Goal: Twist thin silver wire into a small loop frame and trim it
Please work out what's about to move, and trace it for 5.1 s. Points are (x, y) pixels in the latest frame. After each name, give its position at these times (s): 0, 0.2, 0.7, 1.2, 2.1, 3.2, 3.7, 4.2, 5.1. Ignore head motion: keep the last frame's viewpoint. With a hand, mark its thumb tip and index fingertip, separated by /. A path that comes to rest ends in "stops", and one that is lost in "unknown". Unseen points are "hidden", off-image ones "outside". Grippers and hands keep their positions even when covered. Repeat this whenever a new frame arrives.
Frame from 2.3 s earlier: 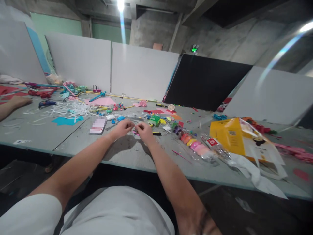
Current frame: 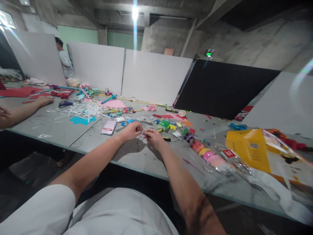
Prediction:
left hand: (140, 131)/(141, 131) (141, 131)/(141, 132) (146, 130)/(142, 131) (147, 131)/(144, 132) (147, 131)/(143, 131) (147, 130)/(144, 130) (146, 127)/(142, 131) stops

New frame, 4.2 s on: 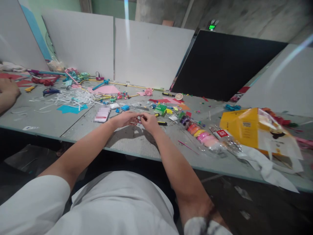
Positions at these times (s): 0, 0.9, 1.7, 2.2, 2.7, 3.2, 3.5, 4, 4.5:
left hand: (141, 113)/(137, 118) (140, 112)/(134, 117) (137, 110)/(136, 112) (137, 112)/(136, 111) (140, 117)/(139, 116) stops
right hand: (140, 118)/(137, 117) (137, 117)/(139, 119) (140, 112)/(141, 116) (140, 112)/(142, 115) (138, 114)/(140, 114) stops

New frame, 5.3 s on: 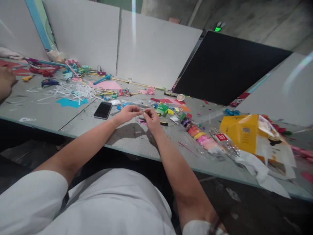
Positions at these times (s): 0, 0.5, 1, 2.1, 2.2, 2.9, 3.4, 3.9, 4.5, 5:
thin silver wire: (143, 112) (142, 112) (141, 113) (142, 115) (141, 115) (138, 123) (137, 123) (139, 119) (140, 117) (141, 117)
left hand: (143, 113)/(142, 114) (143, 114)/(139, 116) (141, 114)/(139, 116) (143, 117)/(141, 118) (142, 116)/(141, 117) (124, 115)/(121, 113) (120, 113)/(121, 113) (121, 112)/(121, 112) (124, 112)/(123, 111) (142, 120)/(139, 119)
right hand: (142, 112)/(143, 113) (141, 113)/(143, 114) (141, 114)/(141, 114) (140, 113)/(142, 115) (139, 115)/(141, 116) (137, 124)/(138, 126) (137, 125)/(137, 126) (138, 121)/(138, 121) (139, 116)/(141, 115) (138, 115)/(140, 116)

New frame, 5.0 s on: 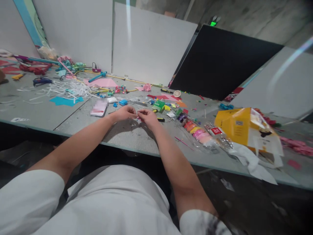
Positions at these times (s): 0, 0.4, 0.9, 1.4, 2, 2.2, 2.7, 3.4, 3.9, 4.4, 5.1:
thin silver wire: (137, 114) (137, 115) (136, 115) (136, 114) (135, 111) (134, 111) (137, 110) (138, 111) (138, 111) (141, 107) (139, 108)
left hand: (138, 117)/(136, 116) (135, 114)/(134, 115) (133, 115)/(130, 114) (132, 114)/(132, 113) (139, 105)/(134, 109) (139, 106)/(134, 110) (138, 108)/(134, 108) (140, 109)/(135, 108) (138, 109)/(134, 110) (141, 112)/(138, 108) (138, 109)/(137, 110)
right hand: (135, 112)/(137, 113) (138, 116)/(136, 115) (138, 116)/(136, 116) (138, 115)/(137, 115) (133, 112)/(137, 113) (132, 115)/(135, 115) (136, 110)/(139, 111) (138, 110)/(141, 112) (140, 111)/(140, 113) (142, 107)/(141, 108) (138, 110)/(140, 112)

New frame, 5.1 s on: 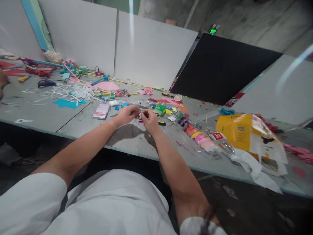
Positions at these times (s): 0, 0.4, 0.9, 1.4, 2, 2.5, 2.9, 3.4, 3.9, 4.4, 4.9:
left hand: (140, 113)/(139, 114) (142, 112)/(140, 113) (143, 108)/(139, 112) (143, 112)/(140, 114) (142, 112)/(138, 115) (142, 118)/(138, 119) stops
right hand: (140, 113)/(141, 115) (141, 111)/(142, 113) (139, 113)/(141, 112) (140, 112)/(140, 113) (140, 115)/(142, 115) (140, 117)/(142, 119) (140, 118)/(141, 120) (140, 118)/(142, 121) (139, 118)/(141, 121) (139, 120)/(142, 122) (140, 119)/(148, 117)

